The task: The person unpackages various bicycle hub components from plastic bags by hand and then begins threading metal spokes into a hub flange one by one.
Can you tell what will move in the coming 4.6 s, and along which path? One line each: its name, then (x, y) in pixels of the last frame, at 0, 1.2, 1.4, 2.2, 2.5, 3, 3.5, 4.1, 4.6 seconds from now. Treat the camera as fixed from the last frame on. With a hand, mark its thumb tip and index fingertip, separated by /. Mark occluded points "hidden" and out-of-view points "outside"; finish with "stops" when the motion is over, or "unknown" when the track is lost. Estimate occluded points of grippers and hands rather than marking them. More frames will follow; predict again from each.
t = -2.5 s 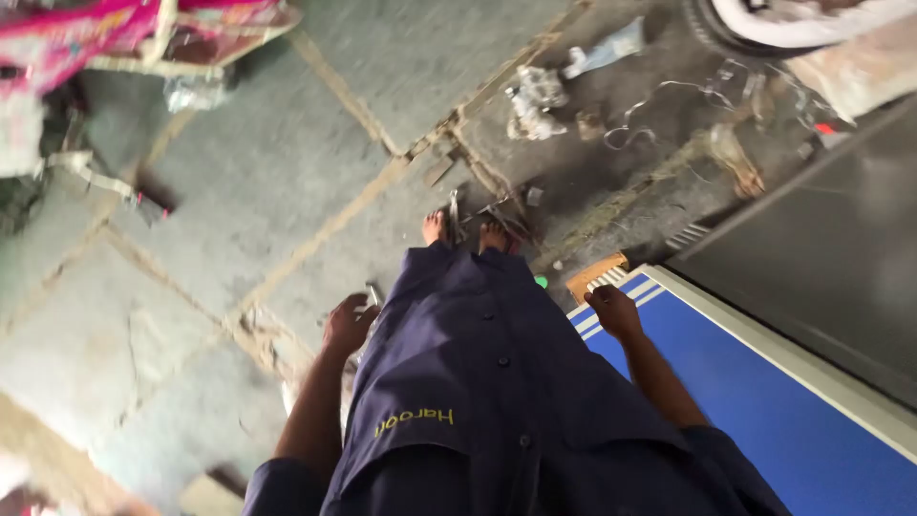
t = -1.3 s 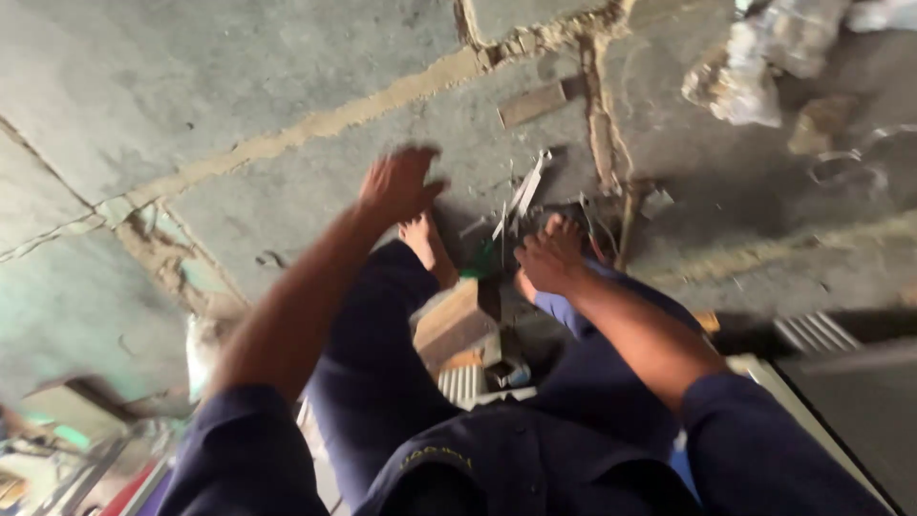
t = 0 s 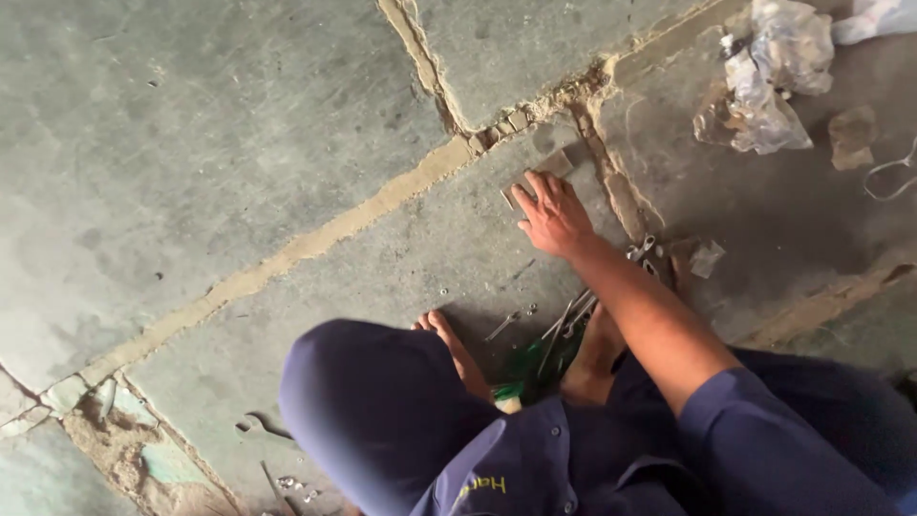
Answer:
flat rectangular block: (537, 178) (412, 288) stops
black bicycle hub: (741, 75) (741, 75) (741, 75) (741, 75) (707, 81) (642, 166) (656, 190) (650, 329) (621, 397)
black bicycle hub: hidden hidden hidden hidden hidden hidden hidden (517, 281) (507, 370)
clear printed plastic bag: (771, 125) (771, 125) (771, 125) (771, 125) (759, 129) (699, 130) (596, 205) (518, 285) (507, 370)
left hand: (302, 338)/(305, 328) (363, 423)/(370, 417) (326, 414)/(333, 407) (311, 375)/(273, 360) (272, 375)/(227, 356) (321, 381)/(278, 356) (319, 372)/(299, 355) (522, 293)/(510, 263) (531, 292)/(519, 258)
right hand: (519, 229)/(515, 189) (508, 253)/(514, 239) (538, 255)/(541, 235) (594, 144)/(606, 126) (686, 113)/(731, 82) (586, 161)/(615, 144) (662, 148)/(647, 148) (681, 224)/(650, 228) (631, 263)/(583, 246)

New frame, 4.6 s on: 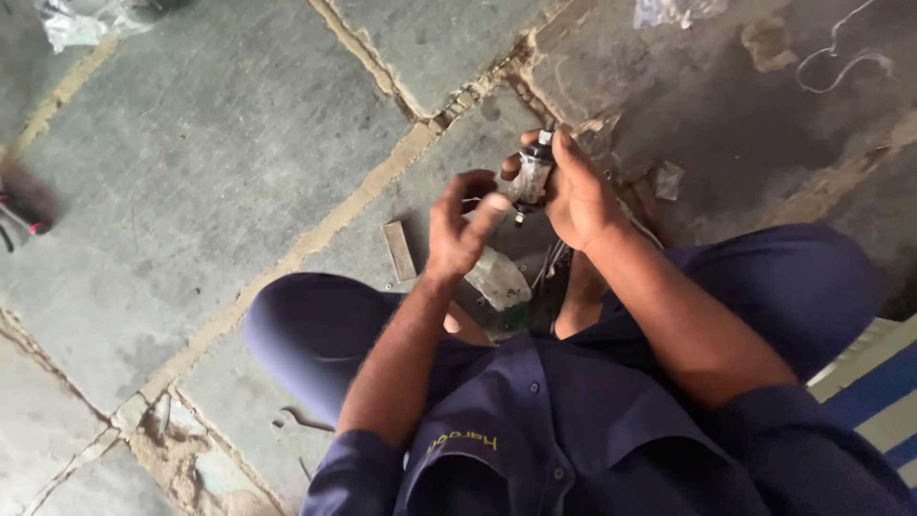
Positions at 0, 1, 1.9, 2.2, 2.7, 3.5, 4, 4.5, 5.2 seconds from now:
black bicycle hub: (533, 172) (507, 207) (562, 185) (609, 152) (600, 153) stops
black bicycle hub: (497, 278) (497, 278) (497, 278) (497, 278) (471, 287) (467, 213) (482, 203) (475, 213) (503, 193)
clear printed plastic bag: (497, 278) (497, 278) (497, 278) (497, 278) (468, 285) (466, 213) (482, 207) (474, 217) (496, 210)
left hand: (500, 204)/(487, 181) (477, 182)/(486, 194) (502, 252)/(483, 254) (432, 209)/(429, 209) (447, 191)/(430, 191) (445, 168)/(469, 162) (456, 167)/(471, 176) (452, 170)/(469, 186) (477, 180)/(493, 179)
right hand: (568, 135)/(530, 139) (513, 180)/(512, 182) (555, 161)/(563, 180) (583, 172)/(610, 155) (481, 296)/(474, 265) (539, 177)/(522, 172) (508, 199)/(495, 195) (485, 238)/(480, 209) (504, 217)/(500, 193)

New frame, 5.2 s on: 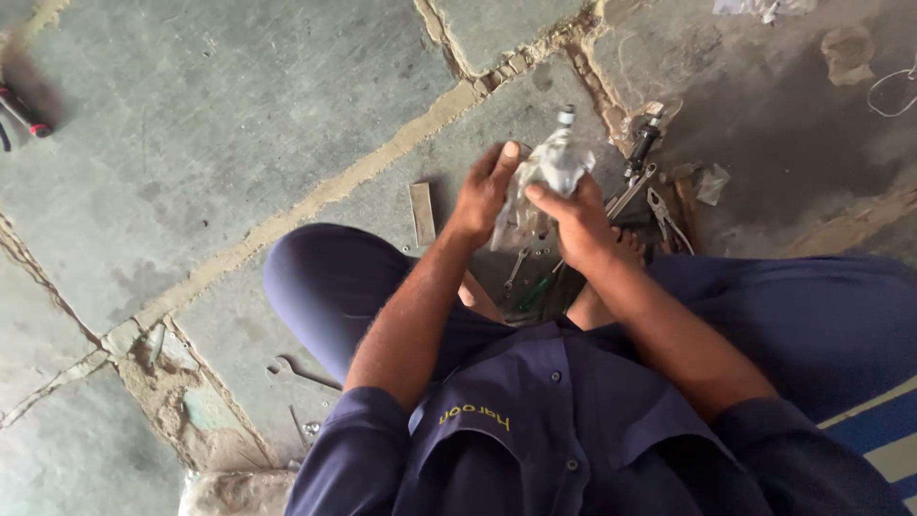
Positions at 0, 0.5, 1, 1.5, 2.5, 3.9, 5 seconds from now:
black bicycle hub: (553, 162) (530, 154) (538, 168) (596, 154) (640, 143) (588, 153) (593, 158)
clear printed plastic bag: (542, 179) (528, 160) (532, 186) (577, 166) (504, 239) (541, 219) (554, 210)
left hand: (511, 149)/(526, 151) (550, 197)/(533, 150) (538, 185)/(536, 156) (547, 196)/(528, 153) (509, 171)/(501, 160) (549, 172)/(544, 163) (529, 212)/(544, 183)
right hand: (534, 192)/(534, 167) (555, 161)/(567, 152) (540, 210)/(550, 200) (629, 123)/(611, 128) (697, 116)/(666, 118) (599, 128)/(579, 133) (634, 123)/(614, 132)

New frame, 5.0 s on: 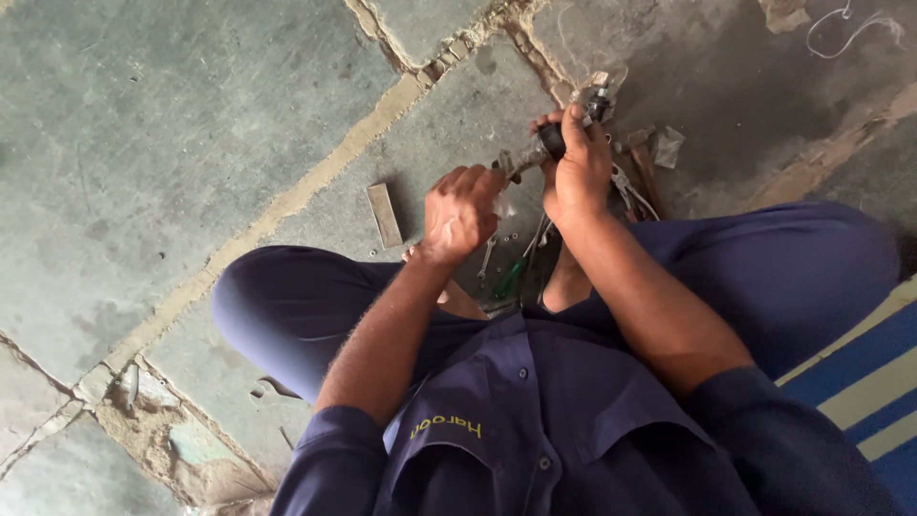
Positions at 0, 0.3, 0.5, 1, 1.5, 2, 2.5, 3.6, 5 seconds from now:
black bicycle hub: (533, 152) (527, 163) (529, 180) (516, 162) (523, 167) (530, 170) (526, 177) (571, 158) (581, 158)
clear printed plastic bag: (502, 209) (482, 191) (492, 216) (505, 230) (499, 242) (510, 242) (506, 252) (505, 249) (458, 207)
left hand: (487, 209)/(497, 179) (481, 166)/(469, 157) (482, 166)/(470, 158) (487, 179)/(483, 165) (499, 202)/(503, 186) (517, 213)/(509, 195) (517, 217)/(505, 193) (502, 204)/(504, 191) (379, 155)/(433, 174)
right hand: (577, 107)/(560, 118) (575, 107)/(554, 122) (553, 111)/(542, 141) (529, 115)/(518, 136) (515, 127)/(515, 145) (523, 123)/(525, 143) (512, 134)/(517, 151) (615, 82)/(602, 102) (618, 114)/(623, 129)

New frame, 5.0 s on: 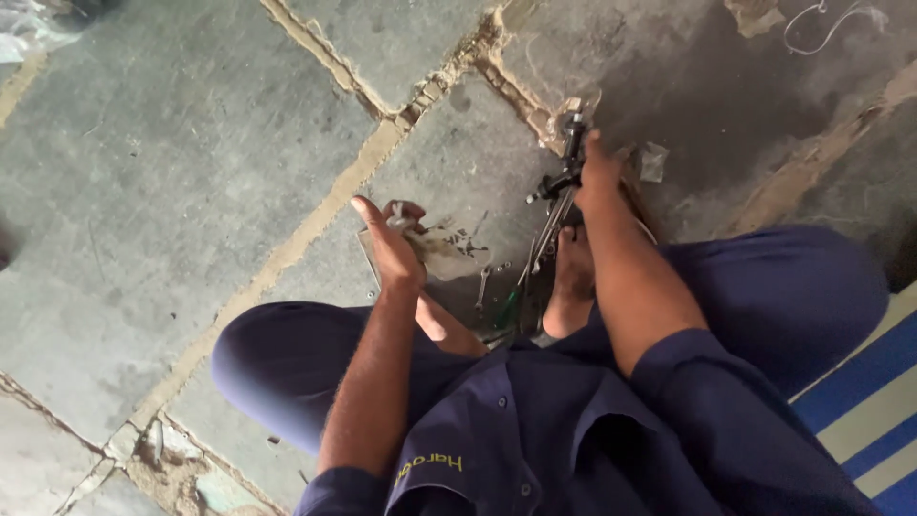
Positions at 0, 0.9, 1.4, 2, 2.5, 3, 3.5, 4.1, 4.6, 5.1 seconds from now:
black bicycle hub: (566, 181) (556, 201) (556, 201) (556, 201) (556, 201) (556, 201) (556, 201) (556, 201) (556, 201) hidden
black bicycle hub: hidden outside outside (640, 17) (571, 57) (456, 229) (441, 230) (391, 230) (427, 231) (475, 206)
clear printed plastic bag: hidden outside outside (634, 14) (568, 58) (456, 229) (442, 233) (406, 239) (431, 249) (429, 252)
left hand: (360, 206)/(415, 218) (427, 205)/(453, 186) (419, 205)/(438, 232) (447, 219)/(460, 221) (440, 191)/(443, 195) (456, 204)/(463, 191) (432, 191)/(430, 205) (355, 194)/(384, 205) (397, 191)/(431, 192) (394, 188)/(406, 202)
right hand: (595, 137)/(604, 149) (435, 210)/(437, 173) (540, 82)/(554, 48) (621, 50)/(650, 4) (583, 71)/(586, 48) (470, 196)/(459, 156) (444, 217)/(443, 191) (486, 241)/(494, 210) (441, 243)/(451, 218) (505, 170)/(485, 180)

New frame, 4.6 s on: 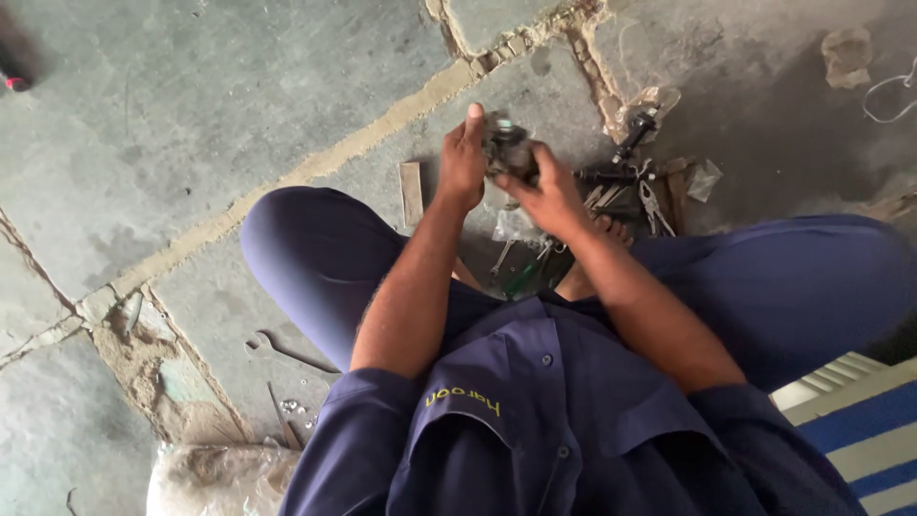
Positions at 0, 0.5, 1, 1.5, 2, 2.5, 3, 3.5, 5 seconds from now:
black bicycle hub: (507, 149) (578, 131) (571, 117) (550, 127) (538, 124) (533, 131) (544, 160) (512, 131) (497, 160)
clear printed plastic bag: (504, 169) (494, 176) (515, 191) (517, 194) (511, 194) (510, 197) (509, 218) (503, 206) (504, 214)
clear plastic wrapping strip: hidden (576, 132) (569, 116) (548, 127) (538, 123) (537, 135) (581, 116) (572, 156) (519, 114)
left hand: (476, 106)/(504, 121) (470, 103)/(471, 125) (551, 151)/(530, 101) (543, 145)/(533, 131) (539, 148)/(529, 145) (538, 158)/(521, 159) (533, 178)/(527, 152) (519, 155)/(498, 156) (462, 107)/(481, 114)
right hand: (504, 173)/(519, 152) (602, 113)/(575, 119) (575, 132)/(561, 111) (582, 115)/(563, 95) (565, 122)/(563, 121) (551, 142)/(548, 148) (608, 107)/(606, 118) (657, 107)/(656, 111) (506, 181)/(507, 153)

